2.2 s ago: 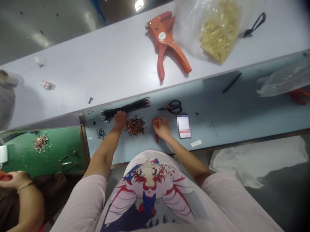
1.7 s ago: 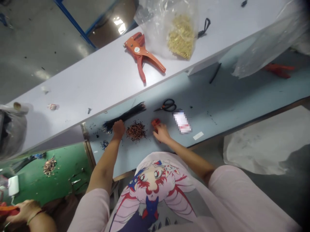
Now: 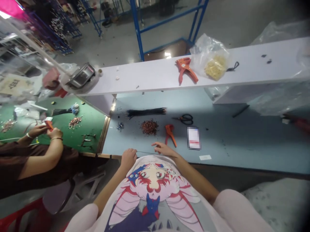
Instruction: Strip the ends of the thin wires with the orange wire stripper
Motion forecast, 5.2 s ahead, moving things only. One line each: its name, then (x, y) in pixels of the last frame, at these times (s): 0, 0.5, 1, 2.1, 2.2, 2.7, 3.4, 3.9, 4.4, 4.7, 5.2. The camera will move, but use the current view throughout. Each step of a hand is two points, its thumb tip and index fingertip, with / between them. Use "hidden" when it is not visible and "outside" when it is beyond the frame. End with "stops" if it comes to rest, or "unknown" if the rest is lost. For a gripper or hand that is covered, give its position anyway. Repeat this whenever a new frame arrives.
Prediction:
thin black wire: (145, 152) (145, 147) (150, 144) (150, 144) (149, 144) (146, 147) (148, 142) (156, 139) (146, 146) (144, 145) (140, 141)
left hand: (135, 154)/(137, 154) (134, 153)/(138, 151) (136, 155)/(139, 152) (130, 152)/(131, 153) (128, 153)/(130, 153) (144, 147)/(147, 145) (140, 148)/(142, 149) (138, 153)/(139, 152) (136, 155)/(135, 147) (146, 148)/(144, 149) (140, 144)/(140, 141)
right hand: (155, 150)/(152, 146) (158, 149)/(156, 146) (170, 132)/(168, 132) (176, 132)/(176, 130) (176, 132)/(175, 130) (145, 146)/(145, 149) (161, 130)/(160, 131) (182, 121)/(182, 120) (160, 133)/(159, 132) (144, 146)/(142, 146) (161, 141)/(170, 132)

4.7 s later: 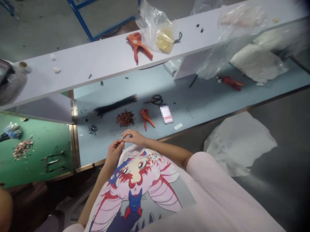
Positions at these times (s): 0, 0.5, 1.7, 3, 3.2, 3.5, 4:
orange wire stripper: (145, 117) (145, 116) (132, 136) (133, 135) (130, 134) (128, 133) (138, 118)
thin black wire: (122, 140) (118, 137) (102, 150) (110, 149) (109, 148) (108, 149) (107, 141)
left hand: (125, 142)/(124, 143) (118, 140)/(118, 138) (113, 140)/(115, 138) (117, 138)/(120, 136) (116, 137)/(120, 136) (115, 137)/(118, 136) (110, 137)/(112, 136)
right hand: (122, 141)/(121, 141) (141, 129)/(146, 117) (139, 145)/(132, 142) (136, 147)/(137, 146) (136, 147)/(136, 145) (132, 144)/(135, 143) (139, 124)/(137, 124)

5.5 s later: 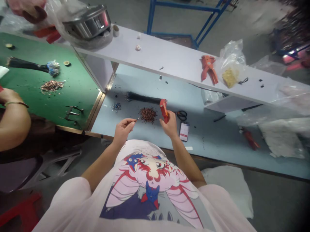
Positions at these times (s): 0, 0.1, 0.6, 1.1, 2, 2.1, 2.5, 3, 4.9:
orange wire stripper: (164, 111) (163, 112) (157, 115) (147, 119) (154, 130) (154, 130) (154, 128) (153, 127) (159, 131)
thin black wire: (134, 121) (134, 120) (129, 117) hidden hidden hidden hidden hidden (138, 113)
left hand: (135, 123)/(136, 122) (135, 121)/(134, 121) (130, 118)/(129, 119) (139, 120)/(139, 121) (148, 130)/(149, 129) (148, 130)/(148, 129) (147, 128)/(146, 128) (148, 128)/(147, 128) (142, 113)/(141, 115)
right hand: (161, 119)/(164, 113) (159, 121)/(162, 115) (151, 122)/(153, 117) (149, 126)/(143, 126) (155, 136)/(149, 138) (155, 136)/(150, 138) (155, 134)/(150, 137) (153, 132)/(150, 136) (161, 130)/(158, 131)

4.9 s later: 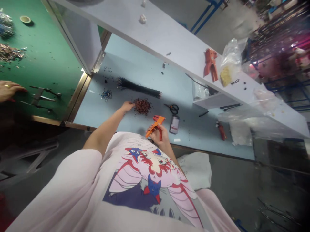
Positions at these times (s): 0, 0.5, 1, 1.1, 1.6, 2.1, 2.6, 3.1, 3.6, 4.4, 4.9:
orange wire stripper: (156, 125) (161, 120) (159, 127) (159, 128) (157, 130) (156, 129) (155, 127) (153, 127) (160, 126) (153, 125) (151, 126)
thin black wire: (132, 104) (131, 104) (134, 114) (136, 114) (137, 118) (137, 119) (137, 117) (135, 114) (140, 117) (137, 113) (131, 115)
left hand: (136, 105)/(135, 107) (134, 104)/(136, 103) (135, 115)/(136, 116) (137, 116)/(138, 116) (139, 118)/(140, 119) (139, 118)/(140, 120) (138, 117)/(140, 118) (136, 115)/(137, 115) (141, 117)/(142, 118) (140, 115)/(141, 115) (134, 116)/(134, 116)
right hand: (157, 124)/(155, 125) (154, 129)/(153, 123) (154, 140)/(148, 131) (154, 143)/(147, 133) (153, 143)/(146, 137) (151, 141)/(147, 140) (151, 138)/(149, 139) (152, 145)/(148, 135) (171, 138)/(153, 136) (172, 133)/(152, 134) (165, 141)/(145, 136)

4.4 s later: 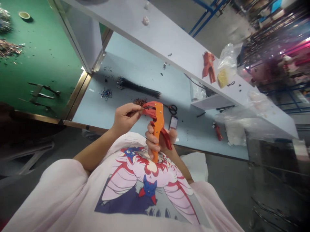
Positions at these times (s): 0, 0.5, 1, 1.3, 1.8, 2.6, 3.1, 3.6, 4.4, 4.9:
orange wire stripper: (158, 121) (155, 122) (155, 122) (147, 121) (146, 125) (141, 120) (140, 128) stops
thin black wire: (140, 110) (135, 112) (135, 111) (131, 111) (128, 119) (125, 117) (130, 118) (139, 118) (141, 120) (140, 120)
left hand: (143, 112)/(143, 112) (138, 113)/(138, 113) (136, 115)/(137, 114) (132, 112)/(134, 113) (130, 119)/(131, 123) (131, 117)/(133, 115) (134, 119)/(137, 118) (139, 120)/(139, 120) (141, 121)/(140, 123) (134, 122)/(136, 122)
right hand: (174, 130)/(154, 131) (168, 137)/(148, 133) (158, 145)/(144, 134) (144, 139)/(142, 129) (139, 143)/(139, 133) (142, 126)/(144, 122) (146, 113)/(144, 110) (145, 118)/(143, 118) (146, 122)/(145, 120) (154, 120)/(153, 121)

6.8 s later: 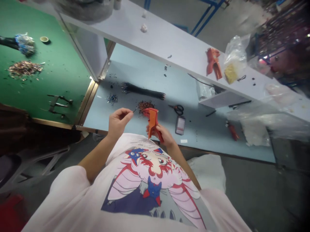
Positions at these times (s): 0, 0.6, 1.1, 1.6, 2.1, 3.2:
orange wire stripper: (153, 121) (163, 125) (162, 126) (161, 126) (160, 124) (154, 130)
thin black wire: (133, 112) (145, 115) (144, 118) (142, 119) (141, 118) (147, 120)
left hand: (133, 113)/(132, 113) (146, 116)/(147, 115) (145, 119)/(146, 118) (141, 119)/(144, 120) (141, 118)/(143, 118) (145, 121)/(145, 122)
right hand: (156, 126)/(149, 124) (167, 139)/(154, 131) (165, 143)/(154, 134) (158, 142)/(153, 136) (158, 141)/(154, 137) (154, 124)/(152, 117)

